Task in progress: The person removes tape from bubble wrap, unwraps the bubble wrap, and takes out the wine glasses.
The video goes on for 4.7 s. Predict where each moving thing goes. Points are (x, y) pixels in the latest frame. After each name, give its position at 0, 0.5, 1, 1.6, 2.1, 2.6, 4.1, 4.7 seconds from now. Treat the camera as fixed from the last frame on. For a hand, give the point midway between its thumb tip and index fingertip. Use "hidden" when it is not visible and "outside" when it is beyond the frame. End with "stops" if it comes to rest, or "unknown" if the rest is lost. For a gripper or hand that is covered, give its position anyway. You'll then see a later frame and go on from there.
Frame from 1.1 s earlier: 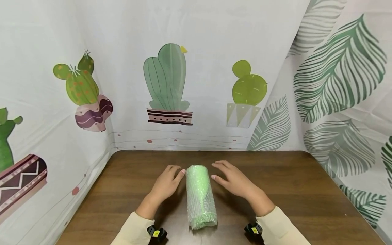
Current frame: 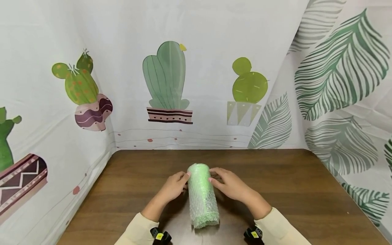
green glass wrapped in bubble wrap: (203, 195) (204, 195) (202, 194) (203, 195) (200, 193) (198, 192) (199, 190) (198, 189)
left hand: (192, 177) (194, 173) (194, 170) (194, 170) (194, 167) stops

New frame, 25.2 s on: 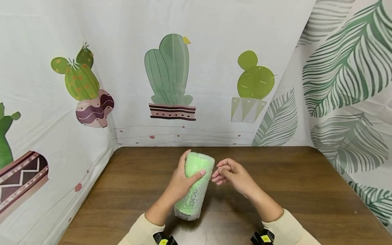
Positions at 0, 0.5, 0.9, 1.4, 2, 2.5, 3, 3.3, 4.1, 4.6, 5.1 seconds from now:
right hand: (219, 169) (218, 173) (218, 171) (218, 171) (219, 173) (218, 173) (219, 174) (219, 175) stops

